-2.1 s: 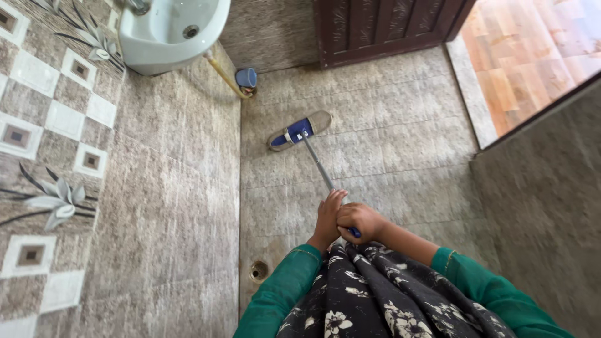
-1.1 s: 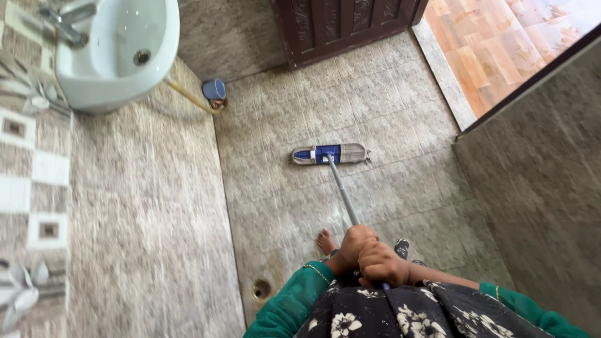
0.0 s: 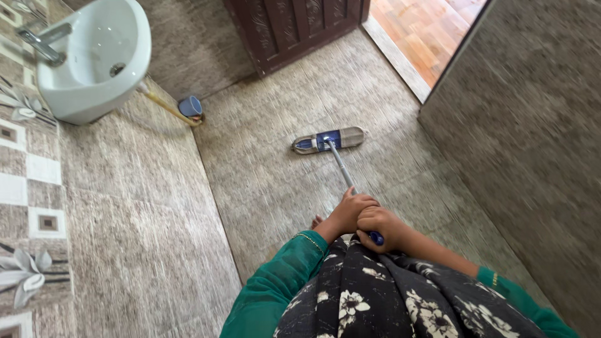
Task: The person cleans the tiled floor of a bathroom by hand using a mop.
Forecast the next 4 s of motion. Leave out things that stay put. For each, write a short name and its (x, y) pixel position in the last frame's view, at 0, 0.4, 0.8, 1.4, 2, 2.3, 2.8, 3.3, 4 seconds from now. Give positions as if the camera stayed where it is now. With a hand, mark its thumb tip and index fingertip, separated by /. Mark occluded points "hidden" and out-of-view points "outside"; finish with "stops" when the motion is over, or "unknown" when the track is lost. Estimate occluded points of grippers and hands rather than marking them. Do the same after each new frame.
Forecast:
flat mop with blue and grey head and metal handle: (331, 144) (353, 159) (339, 94) (346, 46) (402, 118) (393, 100) (359, 23) (355, 24) (395, 64)
left hand: (373, 219)/(378, 210) (393, 248)/(388, 240) (369, 186)/(363, 181) (363, 149)/(368, 144) (445, 196)/(441, 189) (445, 183)/(439, 180) (398, 96)/(393, 96) (390, 113)/(390, 113) (463, 108)/(453, 117)
right hand: (361, 234)/(368, 233) (373, 262)/(388, 261) (348, 192)/(362, 190) (363, 166)/(354, 160) (443, 194)/(456, 196) (441, 187)/(447, 186) (390, 93)/(398, 91) (395, 122)/(395, 119) (469, 109)/(476, 110)

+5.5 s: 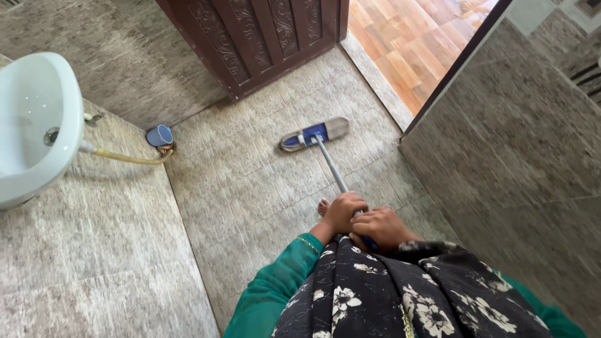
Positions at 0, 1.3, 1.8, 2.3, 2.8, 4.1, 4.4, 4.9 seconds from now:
flat mop with blue and grey head and metal handle: (317, 138) (303, 63) (264, 144) (256, 138) (293, 59) (239, 124) (277, 82) (305, 75)
left hand: (364, 220)/(364, 213) (305, 173)/(314, 162) (269, 238)/(277, 231) (249, 236)/(249, 228) (279, 151)/(278, 146) (222, 205)/(222, 201) (242, 159)/(244, 156) (247, 158)/(251, 157)
right hand: (354, 236)/(360, 232) (292, 189)/(294, 187) (235, 249)/(246, 251) (204, 241)/(217, 244) (242, 144)/(245, 145) (151, 193)/(162, 199) (192, 138)/(199, 147) (212, 155)/(215, 158)

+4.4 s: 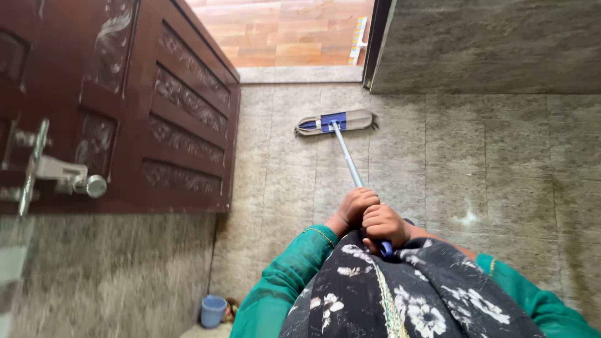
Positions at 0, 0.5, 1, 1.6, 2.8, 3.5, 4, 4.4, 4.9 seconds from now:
flat mop with blue and grey head and metal handle: (335, 126) (331, 102) (381, 203) (398, 142) (437, 141) (496, 117) (521, 99) (471, 104) (419, 138)
left hand: (379, 208)/(375, 205) (367, 208)/(369, 203) (410, 280)/(411, 272) (413, 250)/(402, 242) (386, 240)/(392, 236) (385, 176)/(388, 175) (396, 128)/(403, 133) (301, 121)/(300, 135) (280, 197)/(282, 204)
right hand: (365, 237)/(379, 234) (361, 237)/(368, 234) (404, 317)/(411, 319) (391, 276)/(404, 281) (378, 248)/(382, 247) (359, 165)/(365, 165) (383, 147)/(385, 150) (357, 157)/(358, 158) (318, 179)/(312, 185)

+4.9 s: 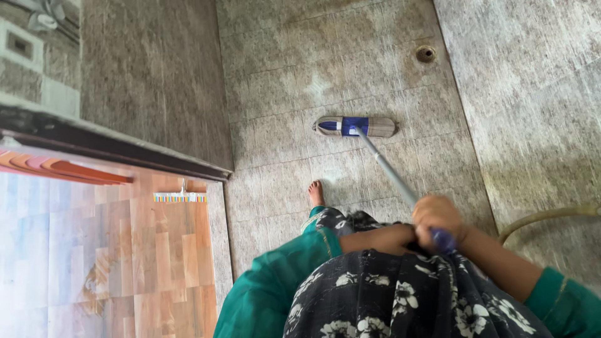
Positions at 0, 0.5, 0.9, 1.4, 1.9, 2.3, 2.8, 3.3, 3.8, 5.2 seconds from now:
flat mop with blue and grey head and metal handle: (357, 130) (339, 59) (342, 61) (373, 94) (380, 124) (354, 99) (357, 52) (363, 131) (350, 108) (337, 117)
left hand: (421, 255)/(426, 251) (366, 198)/(371, 196) (333, 174)/(348, 175) (344, 187)/(348, 194) (420, 236)/(426, 219) (384, 204)/(389, 196) (367, 156)/(363, 154) (410, 194)/(404, 189) (412, 213)/(418, 198) (408, 182)/(401, 176)
right hand: (416, 222)/(424, 228) (349, 163)/(358, 165) (356, 164)/(358, 161) (397, 181)/(404, 181) (410, 238)/(422, 239) (386, 223)/(389, 220) (364, 188)/(355, 175) (424, 236)/(429, 229) (418, 223)/(405, 215) (410, 205)/(414, 205)

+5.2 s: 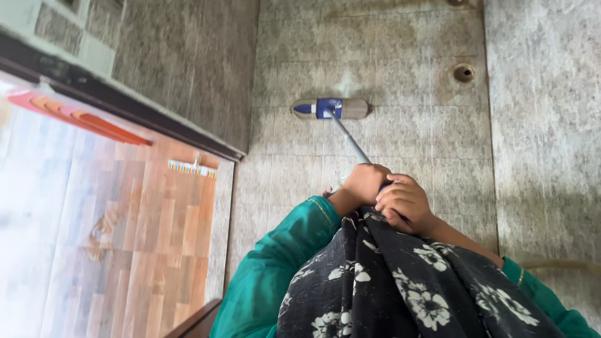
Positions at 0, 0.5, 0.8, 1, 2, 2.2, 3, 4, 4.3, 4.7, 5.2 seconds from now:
flat mop with blue and grey head and metal handle: (332, 112) (316, 104) (290, 70) (282, 29) (270, 126) (273, 154) (245, 82) (282, 145) (305, 182) (315, 128) (315, 38)
left hand: (390, 190)/(385, 182) (377, 200)/(376, 187) (340, 173)/(337, 168) (314, 138)/(315, 135) (324, 199)/(323, 195) (334, 218)/(330, 212) (299, 178)/(296, 180) (326, 235)/(335, 222) (328, 279)/(339, 268) (320, 250)/(326, 241) (330, 159)/(333, 153)
right hand: (382, 210)/(387, 211) (367, 218)/(375, 212) (322, 189)/(331, 190) (298, 154)/(304, 151) (314, 229)/(313, 226) (324, 248)/(322, 244) (276, 201)/(275, 203) (304, 256)/(304, 252) (301, 296)/(306, 290) (301, 257)/(304, 253) (316, 174)/(312, 168)

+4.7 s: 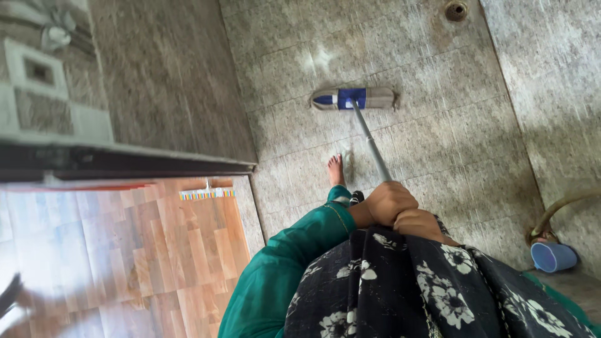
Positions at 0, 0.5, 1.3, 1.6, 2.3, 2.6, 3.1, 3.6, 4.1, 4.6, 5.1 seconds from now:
flat mop with blue and grey head and metal handle: (354, 102) (310, 9) (384, 99) (407, 124) outside outside (405, 50) (424, 69) (381, 2) (372, 0) (388, 92)
left hand: (408, 221)/(410, 210) (373, 127)/(373, 119) (444, 179)/(454, 158) (466, 198)/(466, 192) (410, 97)/(404, 94) (395, 109)/(399, 101) (456, 135)/(455, 129) (492, 168)/(489, 161) (424, 125)/(421, 118) (405, 127)/(404, 122) (440, 131)/(431, 130)
right hand: (399, 236)/(399, 230) (370, 148)/(365, 144) (449, 200)/(450, 200) (470, 229)/(468, 231) (402, 120)/(402, 115) (399, 134)/(397, 127) (468, 159)/(466, 159) (507, 195)/(501, 193) (425, 147)/(422, 142) (413, 151)/(406, 145) (455, 182)/(451, 179)

